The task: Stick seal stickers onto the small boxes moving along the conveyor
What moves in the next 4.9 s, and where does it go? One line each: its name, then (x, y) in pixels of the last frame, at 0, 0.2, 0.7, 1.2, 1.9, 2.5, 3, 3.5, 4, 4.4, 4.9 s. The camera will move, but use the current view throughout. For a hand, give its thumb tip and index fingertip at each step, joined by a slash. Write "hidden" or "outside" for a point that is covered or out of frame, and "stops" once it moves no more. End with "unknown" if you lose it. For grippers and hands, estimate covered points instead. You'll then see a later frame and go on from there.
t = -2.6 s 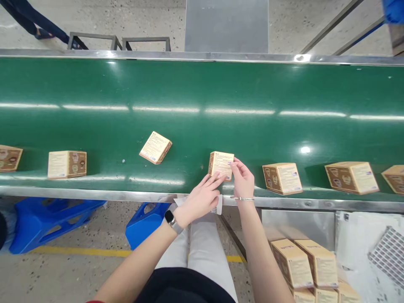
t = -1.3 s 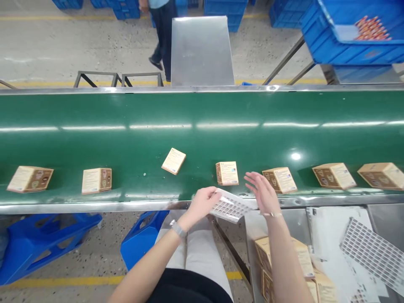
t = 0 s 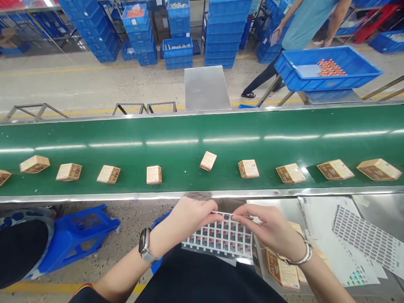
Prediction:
sheet of holographic seal stickers: (218, 237) (216, 243) (207, 231) (212, 227) (246, 193) (237, 183) (234, 181) (225, 177) (232, 177) (258, 176) (237, 190)
left hand: (225, 217)/(210, 216) (223, 221)/(206, 222) (208, 211)/(197, 208) (222, 207)/(217, 211) (249, 181)/(243, 188) (241, 171)/(239, 179) (244, 177)/(239, 181) (248, 180)/(244, 182) (255, 179)/(252, 182) (268, 173)/(264, 178) (240, 181)/(241, 187)
right hand: (233, 215)/(233, 224) (233, 221)/(231, 224) (225, 215)/(227, 224) (231, 201)/(232, 210) (266, 175)/(259, 177) (256, 172)/(248, 171) (265, 165)/(264, 168) (264, 160)/(261, 164) (270, 160)/(271, 163) (288, 159)/(286, 161) (249, 177)/(244, 180)

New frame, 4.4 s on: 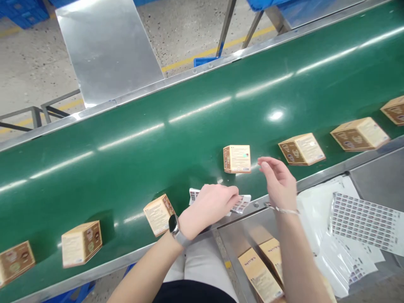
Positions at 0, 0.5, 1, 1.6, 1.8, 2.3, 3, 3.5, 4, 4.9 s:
sheet of holographic seal stickers: (224, 202) (188, 269) (183, 260) (180, 239) (182, 237) (194, 254) (166, 290) (155, 247) (165, 249) (184, 239)
left hand: (238, 195)/(234, 202) (194, 238)/(197, 251) (195, 245)/(193, 252) (205, 228)/(206, 231) (208, 227)/(208, 230) (200, 233)/(202, 237) (169, 250)/(171, 260) (171, 241)/(172, 246) (181, 234)/(183, 238) (179, 231)/(183, 236)
right hand: (263, 161)/(261, 160) (205, 232)/(200, 234) (202, 206)/(204, 205) (208, 193)/(211, 194) (211, 191)/(215, 192) (202, 233)/(198, 225) (177, 246)/(172, 250) (179, 205)/(184, 206) (188, 204)/(193, 205) (191, 216)/(192, 208)

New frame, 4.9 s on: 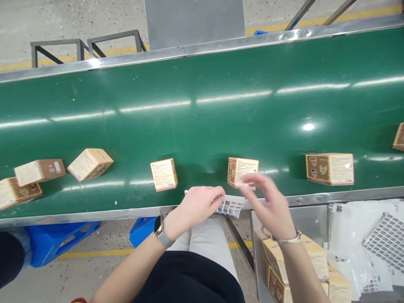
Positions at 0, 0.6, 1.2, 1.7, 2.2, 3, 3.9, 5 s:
sheet of holographic seal stickers: (224, 205) (198, 225) (194, 217) (197, 220) (209, 217) (216, 222) (165, 218) (185, 204)
small tan and brown box: (90, 164) (90, 164) (90, 164) (90, 164) (90, 164) (90, 164) (90, 164) (191, 146)
left hand: (221, 197)/(221, 203) (196, 206)/(197, 216) (194, 209)/(191, 215) (201, 205)/(200, 212) (214, 203)/(213, 211) (218, 204)/(218, 207) (169, 196)/(169, 205) (192, 186)/(189, 191)
right hand: (242, 185)/(242, 179) (207, 202)/(203, 203) (207, 171)/(209, 173) (210, 169)/(212, 171) (224, 166)/(226, 169) (227, 203)/(226, 207) (184, 202)/(179, 204) (210, 152)/(211, 156)

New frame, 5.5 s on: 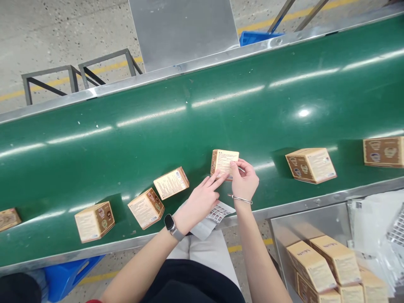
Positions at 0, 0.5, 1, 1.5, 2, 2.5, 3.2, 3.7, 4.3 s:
sheet of holographic seal stickers: (211, 219) (224, 216) (215, 258) (213, 267) (221, 268) (224, 240) (238, 219) (245, 217) (242, 264)
small tan and brown box: (225, 163) outside stops
small tan and brown box: (171, 183) (171, 183) (196, 176) (367, 168) stops
small tan and brown box: (146, 208) (146, 208) (146, 208) (146, 208) (146, 208) (146, 208) (146, 208) (146, 208) (246, 184)
left hand: (218, 199)/(214, 203) (230, 204)/(224, 208) (209, 244)/(209, 251) (209, 240)/(208, 238) (216, 238)/(214, 249) (222, 217)/(220, 228) (240, 206)/(235, 211) (250, 203)/(245, 207) (232, 253)/(239, 253)
right hand: (232, 162)/(233, 165) (258, 158)/(261, 163) (203, 185)/(194, 166) (209, 234)/(204, 228) (224, 238)/(219, 240) (240, 223)/(235, 226) (257, 172)/(255, 175) (266, 168)/(271, 168) (240, 189)/(248, 170)

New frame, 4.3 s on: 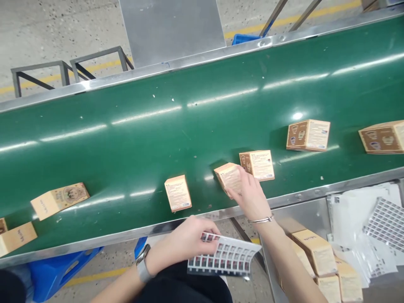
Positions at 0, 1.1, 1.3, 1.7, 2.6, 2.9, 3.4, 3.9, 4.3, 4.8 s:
sheet of holographic seal stickers: (222, 255) (218, 232) (212, 226) (197, 222) (223, 247) (205, 230) (198, 236) (214, 220) (213, 215) (222, 212)
small tan and brown box: (229, 178) (326, 172) stops
small tan and brown box: (177, 193) (177, 193) (177, 193) (177, 193) (228, 176) (230, 172) stops
left hand: (214, 245)/(220, 244) (213, 214)/(210, 223) (226, 223)/(219, 224) (230, 215)/(225, 215) (217, 219)/(207, 228) (193, 212)/(189, 221) (197, 212)/(188, 226) (224, 211)/(218, 221) (230, 201)/(226, 210) (242, 198)/(236, 208)
right hand: (225, 184)/(234, 166) (240, 207)/(236, 208) (241, 184)/(238, 185) (246, 178)/(244, 181) (233, 188)/(223, 162) (207, 195)/(202, 185) (205, 214)/(199, 215) (244, 175)/(243, 178) (245, 168)/(244, 172) (253, 164)/(257, 166)

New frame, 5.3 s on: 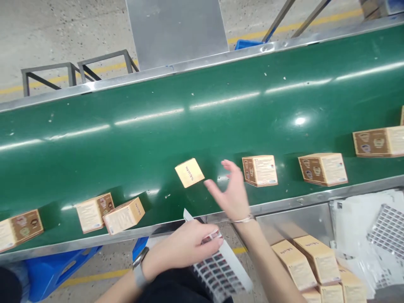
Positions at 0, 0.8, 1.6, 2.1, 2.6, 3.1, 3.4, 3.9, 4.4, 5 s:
sheet of holographic seal stickers: (218, 265) (192, 242) (210, 236) (205, 226) (212, 225) (224, 232) (205, 279) (203, 259) (214, 253) (208, 220)
small tan and brown box: (189, 173) (189, 173) (189, 173) (223, 181) (236, 178) (253, 177) stops
small tan and brown box: (124, 215) (124, 215) (124, 215) (124, 215) (124, 215) (124, 215) (202, 201) (225, 176) stops
left hand: (222, 239)/(204, 247) (180, 220)/(181, 233) (204, 213)/(201, 230) (223, 215)/(220, 222) (233, 212)/(228, 223) (246, 221)/(241, 230) (215, 253)/(201, 268) (197, 219)/(198, 236) (205, 220)/(205, 232) (233, 209)/(228, 214)
right hand: (210, 179)/(222, 161) (196, 202)/(192, 195) (224, 201)/(223, 203) (235, 178)/(234, 181) (244, 175)/(243, 177) (266, 170)/(270, 171) (215, 202)/(202, 182) (199, 223)/(193, 220) (212, 222)/(205, 224) (240, 170)/(240, 173)

